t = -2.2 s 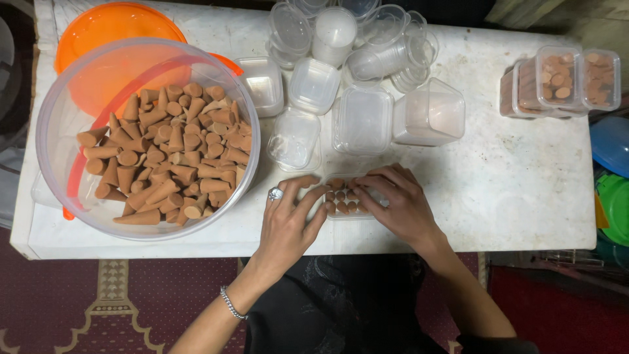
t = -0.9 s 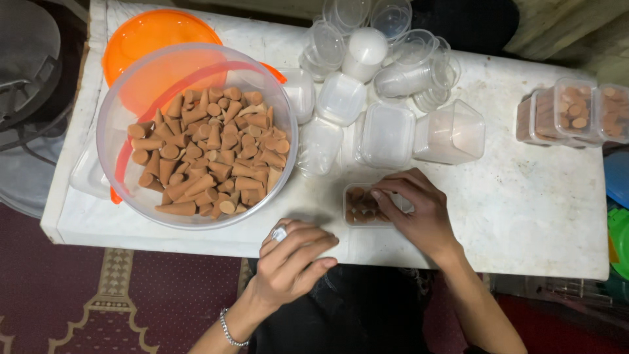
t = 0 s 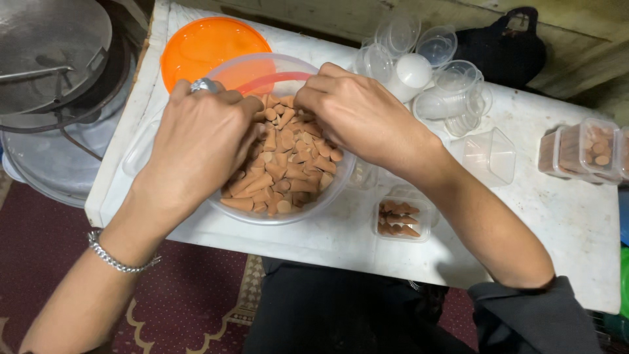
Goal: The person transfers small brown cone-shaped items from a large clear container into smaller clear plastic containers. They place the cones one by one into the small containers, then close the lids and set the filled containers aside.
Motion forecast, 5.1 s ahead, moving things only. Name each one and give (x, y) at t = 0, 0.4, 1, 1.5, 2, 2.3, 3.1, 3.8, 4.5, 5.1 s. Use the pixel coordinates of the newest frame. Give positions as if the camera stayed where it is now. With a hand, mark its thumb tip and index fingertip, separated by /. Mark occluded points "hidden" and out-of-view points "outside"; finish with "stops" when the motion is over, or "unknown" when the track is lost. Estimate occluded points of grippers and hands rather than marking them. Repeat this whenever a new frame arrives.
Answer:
small brown cone: hidden hidden hidden (313, 117) (317, 134) (345, 135) (438, 180) (421, 217) hidden hidden
small brown cone: hidden hidden hidden hidden hidden (288, 138) (408, 204) (400, 219) hidden hidden
left hand: (257, 121)/(239, 125) (224, 118)/(225, 125) (249, 139)/(231, 141) (232, 150)/(222, 159) (254, 134)/(266, 115) (304, 150)/(311, 124) (417, 215)/(429, 197) (409, 225)/(410, 219) (403, 218)/(398, 216) (397, 222)/(392, 220)
right hand: (327, 112)/(314, 116) (326, 115)/(324, 124) (323, 127)/(313, 118) (320, 122)/(306, 107) (321, 140)/(317, 127) (342, 146)/(337, 128) (434, 189)/(440, 165) (422, 222)/(422, 212) (405, 218)/(407, 217) (409, 221)/(409, 219)

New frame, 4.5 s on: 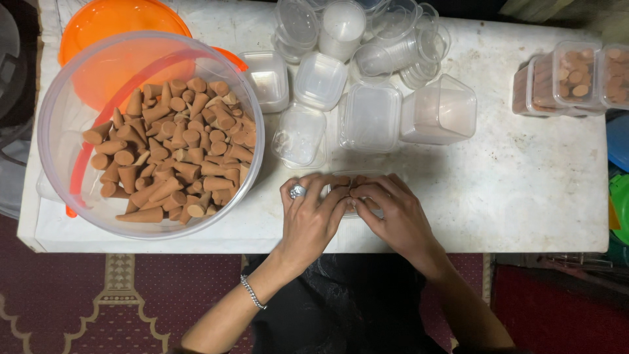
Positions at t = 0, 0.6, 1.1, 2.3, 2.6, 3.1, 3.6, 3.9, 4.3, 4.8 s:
left hand: (351, 196)/(346, 194) (346, 201)/(342, 199) (351, 213)/(333, 183) (349, 227)/(335, 174) (351, 229)/(342, 200) (351, 221)/(340, 201) (345, 207)/(334, 199) (344, 208)/(337, 200) (348, 205)/(341, 197) (349, 210)/(351, 207)
right hand: (353, 196)/(354, 195) (359, 197)/(358, 196) (355, 197)/(352, 193) (355, 194)/(357, 197) (367, 188)/(362, 185) (361, 188)/(357, 185) (351, 197)/(352, 199) (356, 198)/(359, 199) (362, 198)/(367, 199) (362, 200)/(367, 202)

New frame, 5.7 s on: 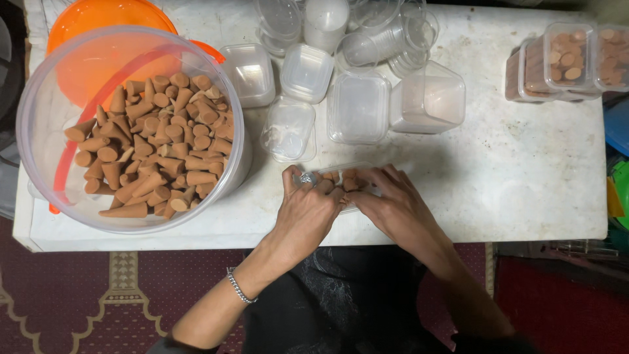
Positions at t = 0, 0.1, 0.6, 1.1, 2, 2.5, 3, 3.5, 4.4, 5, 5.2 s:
small clear rectangular container of cones: (340, 190) (340, 189) (336, 186) (333, 173) (329, 172) (327, 174) (327, 173) (333, 175) stops
left hand: (339, 202)/(339, 197) (339, 203)/(338, 197) (327, 190)/(328, 192) (323, 184)/(317, 177) (312, 174)/(319, 141) (305, 172)/(317, 146) (305, 172)/(317, 145) (321, 176)/(317, 145) (314, 172)/(316, 144) (316, 177)/(314, 147) (317, 179)/(311, 146)
right hand: (354, 196)/(347, 199) (354, 196)/(348, 200) (344, 193)/(350, 197) (331, 180)/(336, 178) (331, 171)/(331, 173) (324, 184)/(335, 188) (326, 174)/(329, 186) (351, 167)/(348, 169) (339, 177)/(343, 178) (341, 178)/(342, 179) (343, 180)/(343, 179)

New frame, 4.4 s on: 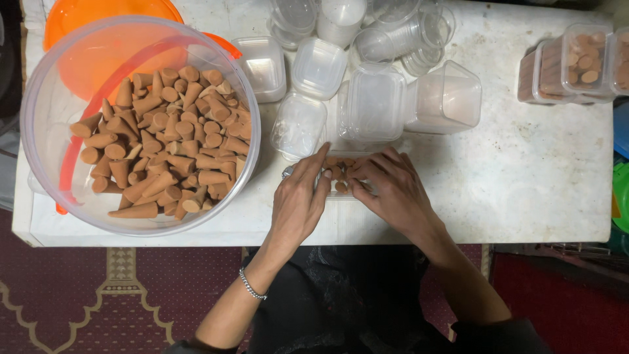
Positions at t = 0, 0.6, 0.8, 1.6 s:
small clear rectangular container of cones: (346, 177) (349, 178) (349, 178) (343, 196)
left hand: (327, 173)/(329, 145) (329, 179)/(327, 147) (330, 180)/(324, 147) (273, 271)/(280, 255)

